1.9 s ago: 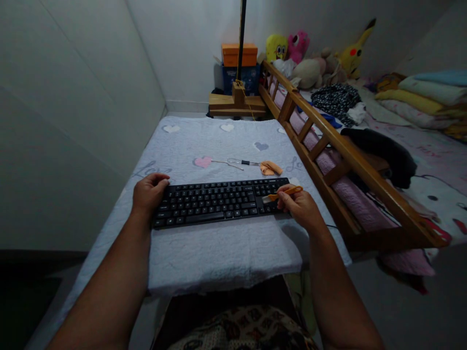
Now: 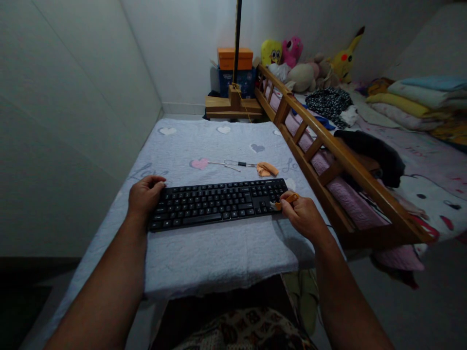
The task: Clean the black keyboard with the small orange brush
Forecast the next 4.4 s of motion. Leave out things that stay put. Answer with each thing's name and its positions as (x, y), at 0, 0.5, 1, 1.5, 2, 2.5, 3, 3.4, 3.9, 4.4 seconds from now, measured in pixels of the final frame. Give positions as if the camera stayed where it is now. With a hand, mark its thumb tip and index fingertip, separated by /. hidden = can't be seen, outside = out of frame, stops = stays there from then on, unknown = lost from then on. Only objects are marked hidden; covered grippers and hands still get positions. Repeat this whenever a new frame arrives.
small orange brush: (284, 202) (291, 184) (287, 186) (290, 195) (291, 197) (299, 197) (313, 192) (300, 183) (300, 187) (306, 199)
right hand: (281, 200)/(280, 206) (288, 181)/(285, 186) (284, 183)/(283, 193) (286, 192)/(288, 204) (285, 195)/(286, 199) (294, 196)/(295, 200) (306, 189)/(307, 195) (295, 178)/(293, 183) (296, 184)/(296, 194) (302, 195)/(305, 212)

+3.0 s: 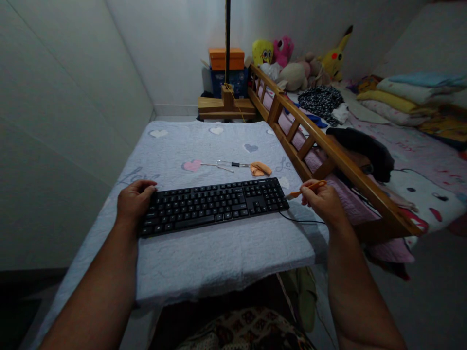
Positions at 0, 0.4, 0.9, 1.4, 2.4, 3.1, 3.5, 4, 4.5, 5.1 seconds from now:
small orange brush: (305, 190) (292, 181) (293, 186) (299, 197) (296, 208) (311, 202) (308, 196) (296, 182) (301, 177) (297, 181)
right hand: (298, 187)/(300, 193) (288, 177)/(286, 182) (289, 183)/(289, 192) (294, 194)/(298, 210) (292, 211)/(291, 213) (307, 200)/(305, 203) (304, 193)/(305, 205) (294, 179)/(294, 191) (298, 173)/(297, 179) (293, 179)/(295, 188)

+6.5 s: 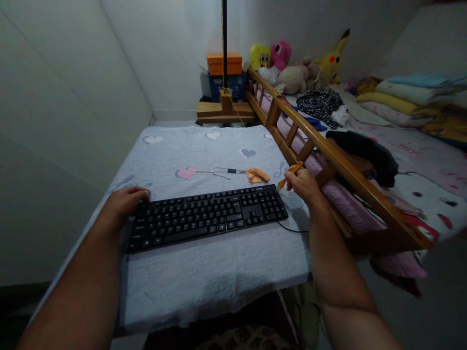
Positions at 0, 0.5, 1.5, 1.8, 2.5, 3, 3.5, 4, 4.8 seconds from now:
small orange brush: (289, 176) (287, 181) (287, 182) (288, 176) (277, 180) (275, 180) (275, 180) (279, 180) (284, 179)
right hand: (286, 172)/(288, 183) (284, 176)/(285, 183) (284, 175)/(282, 181) (284, 170)/(284, 175) (272, 178)/(274, 181) (271, 177)/(272, 182) (271, 178)/(273, 182) (275, 176)/(278, 180) (281, 176)/(283, 178)

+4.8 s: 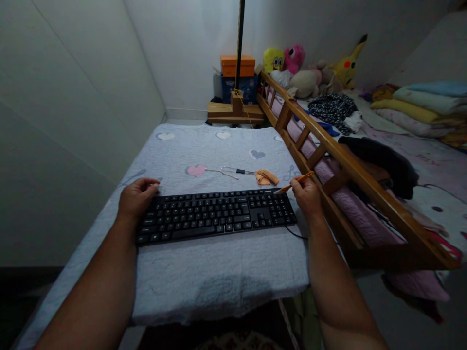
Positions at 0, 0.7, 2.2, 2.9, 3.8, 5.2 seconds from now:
small orange brush: (294, 183) (288, 186) (295, 189) (296, 200) (286, 192) (281, 185)
right hand: (291, 179)/(293, 182) (285, 189)/(283, 189) (293, 191)/(290, 192) (294, 199)/(294, 201) (282, 193)/(283, 193) (276, 185)/(275, 186)

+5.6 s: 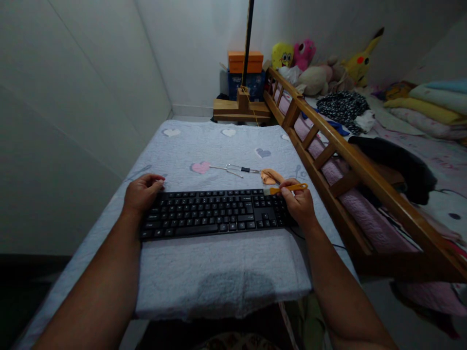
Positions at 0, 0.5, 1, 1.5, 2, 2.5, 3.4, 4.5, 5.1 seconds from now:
small orange brush: (285, 189) (285, 192) (283, 185) (286, 184) (275, 189) (276, 184) (280, 183) hidden (272, 186)
right hand: (281, 188)/(279, 190) (281, 190)/(281, 195) (278, 185)/(277, 186) (278, 183)/(280, 189) (270, 181)/(261, 175) (271, 179)/(265, 177) (277, 178)/(274, 182) unknown

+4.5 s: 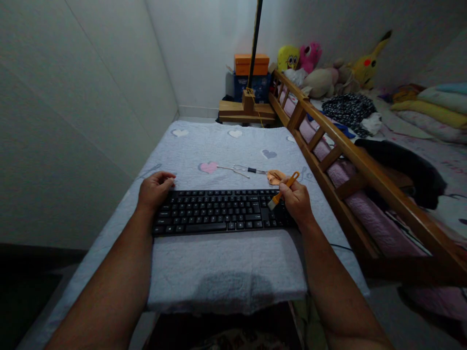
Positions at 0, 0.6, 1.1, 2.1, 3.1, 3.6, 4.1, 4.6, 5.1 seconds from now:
small orange brush: hidden (279, 187) (279, 184) (281, 184) (275, 187) (276, 188) (289, 186) (278, 188) (289, 186)

